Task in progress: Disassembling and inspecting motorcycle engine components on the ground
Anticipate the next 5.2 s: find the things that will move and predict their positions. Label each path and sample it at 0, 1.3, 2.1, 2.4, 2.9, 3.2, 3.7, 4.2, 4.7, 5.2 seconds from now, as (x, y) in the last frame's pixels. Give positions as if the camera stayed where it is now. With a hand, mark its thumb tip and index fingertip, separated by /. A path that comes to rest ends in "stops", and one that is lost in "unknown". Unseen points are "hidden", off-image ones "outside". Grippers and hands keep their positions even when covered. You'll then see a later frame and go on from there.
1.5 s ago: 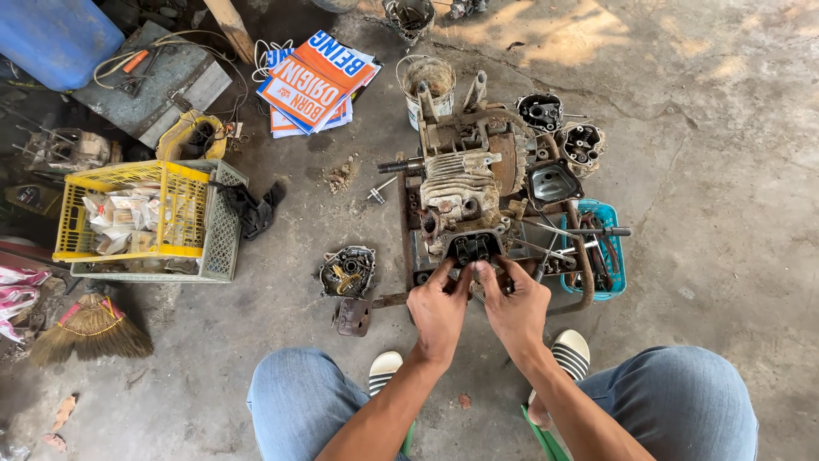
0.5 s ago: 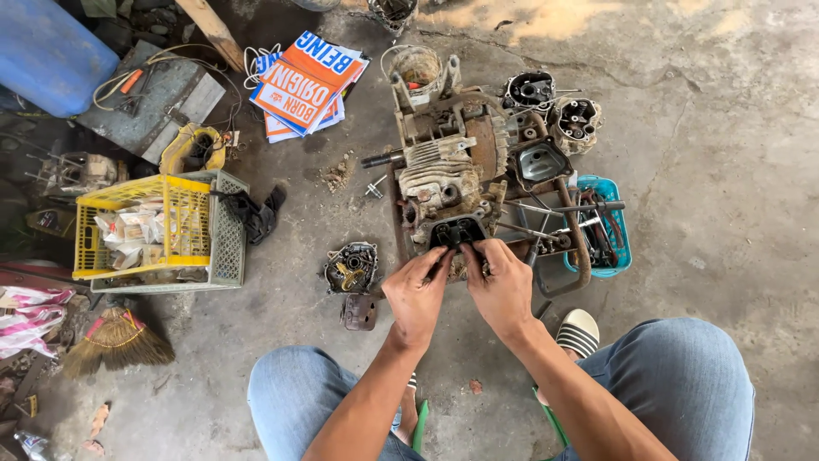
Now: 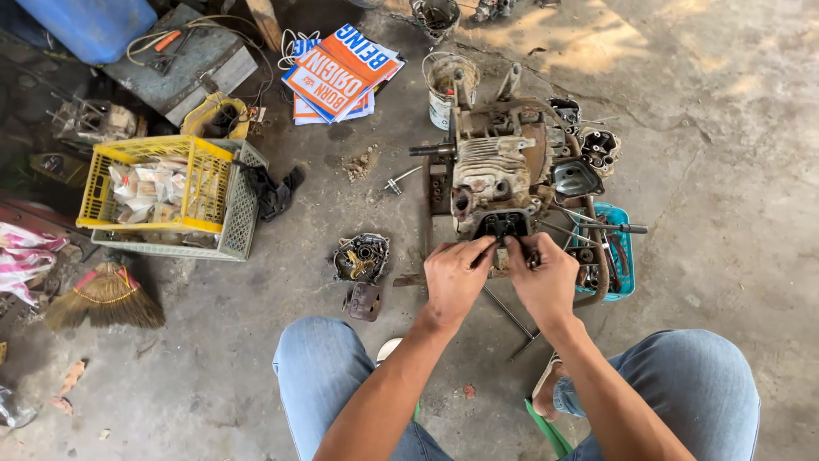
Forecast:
metal wrench: (532, 259) (530, 259) (493, 262) (502, 266) (520, 254) (510, 254) (497, 256) (504, 252) hidden hidden
left hand: (492, 240)/(494, 237) (488, 241)/(488, 232) (492, 245)/(494, 237) (490, 240)/(493, 234) (489, 246)/(488, 239) (478, 232)/(470, 227) (509, 240)/(458, 197) (512, 239)/(461, 194) (511, 242)/(470, 197) (509, 241)/(481, 207)
right hand: (510, 242)/(519, 251) (535, 245)/(526, 247) (508, 246)/(504, 244) (509, 248)/(507, 248) (532, 273)/(529, 254) (507, 263)/(499, 260) (491, 258)/(484, 251) (491, 253)/(481, 248) (489, 265)/(480, 264) (491, 255)/(475, 261)

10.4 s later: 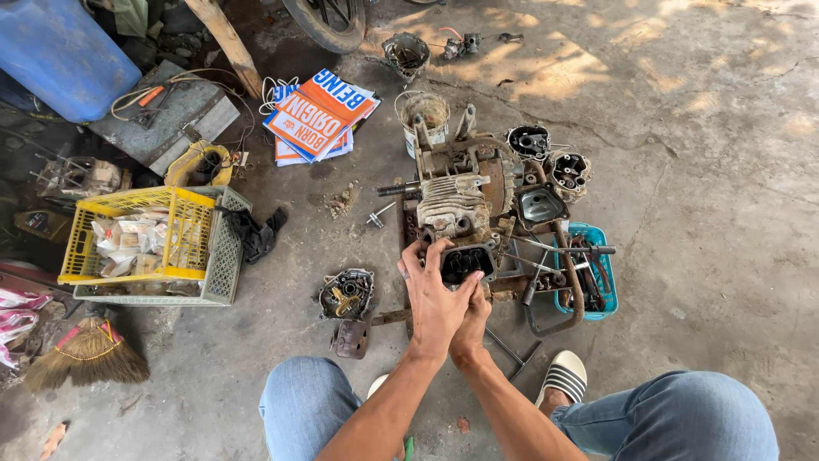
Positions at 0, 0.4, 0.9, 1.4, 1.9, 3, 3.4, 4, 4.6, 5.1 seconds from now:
left hand: (483, 276)/(451, 245) (492, 273)/(443, 231) (475, 255)/(415, 206) (473, 255)/(421, 199) (474, 257)/(424, 201) (469, 251)/(419, 199) (470, 253)/(420, 200) (469, 256)/(423, 201) (469, 257)/(427, 204) (477, 263)/(416, 198)
right hand: (472, 284)/(454, 297) (474, 283)/(459, 299) (473, 282)/(462, 303) (470, 281)/(462, 300) (472, 284)/(451, 303) (472, 284)/(460, 304) (487, 280)/(465, 311) (482, 287)/(464, 312) (475, 288)/(462, 309) (547, 303)/(526, 301)

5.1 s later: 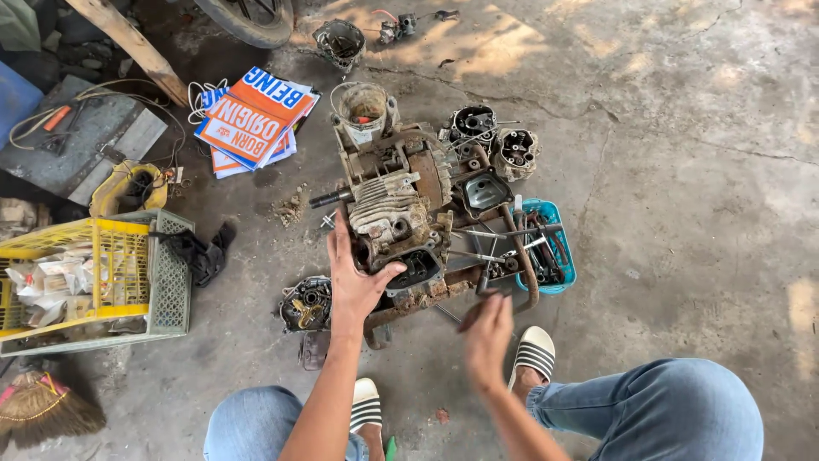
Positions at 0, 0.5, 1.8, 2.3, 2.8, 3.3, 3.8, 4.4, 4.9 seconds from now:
metal wrench: hidden (594, 240) (397, 299) hidden hidden hidden hidden hidden hidden
left hand: (411, 269)/(339, 210) (353, 263)/(295, 230) (402, 286)/(339, 233) (395, 289)/(339, 236) (402, 287)/(341, 236) (397, 288)/(345, 238) (403, 291)/(355, 242) stops
right hand: (494, 294)/(474, 295) (602, 222)/(584, 239) (396, 300)/(391, 321) (386, 298)/(373, 308) (389, 293)/(378, 314) (396, 291)/(384, 315) (398, 302)/(386, 329) (398, 300)/(391, 333) (406, 298)/(396, 332)

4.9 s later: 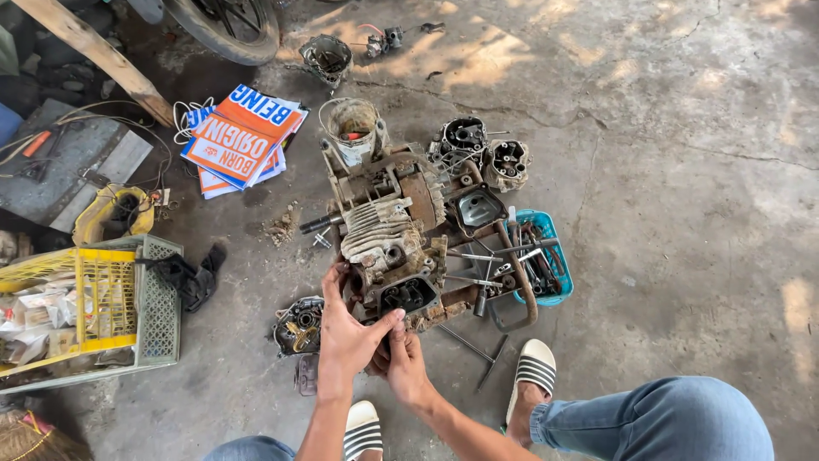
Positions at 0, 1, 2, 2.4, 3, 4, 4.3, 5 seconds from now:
engine on rusty tubular frame: (383, 232) (384, 237) (380, 238) (388, 240) (363, 252) stops
left hand: (396, 315)/(347, 264) (396, 314)/(345, 263) (405, 313)/(345, 264) (392, 305)/(347, 271) (403, 312)/(388, 293) (389, 311)/(383, 298) (369, 290)/(362, 262) (380, 311)/(368, 282)
right hand: (401, 323)/(393, 358) (402, 321)/(393, 360) (401, 318)/(392, 357) (399, 332)/(387, 372) (430, 322)/(422, 323) (452, 278)/(446, 282) (424, 291)/(406, 275) (410, 268)/(370, 250)

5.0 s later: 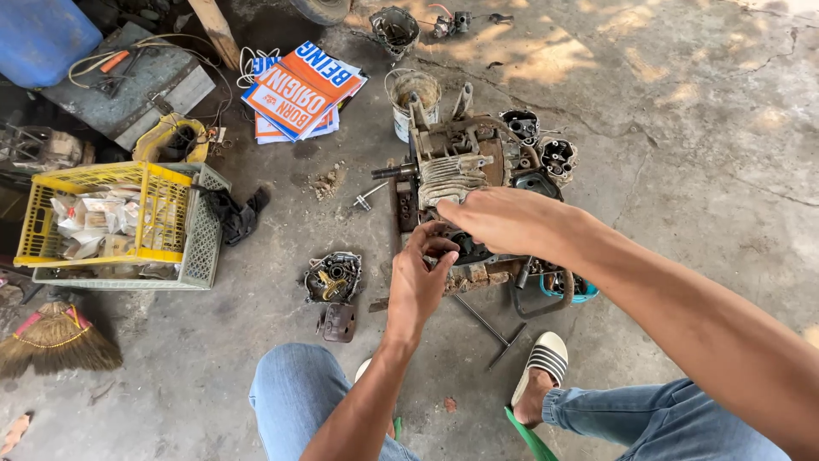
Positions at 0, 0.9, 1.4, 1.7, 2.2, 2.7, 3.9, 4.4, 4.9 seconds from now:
engine on rusty tubular frame: (456, 187) (456, 187) (456, 187) (456, 187) (456, 187) (456, 187) (461, 204) stops
left hand: (453, 256)/(444, 228) (459, 233)/(450, 218) (436, 243)/(446, 243) (444, 242)/(451, 244) (448, 245)/(451, 244) (449, 245)/(446, 233) (446, 243)/(454, 243) (446, 246)/(446, 235) (439, 240)/(443, 232)
right hand: (482, 224)/(446, 202) (533, 173)/(489, 140) (445, 221)/(406, 155) (447, 204)/(407, 161) (487, 173)/(425, 133) (548, 153)/(499, 70) (446, 217)/(427, 161) (543, 303)/(532, 321) (481, 285)/(474, 297)

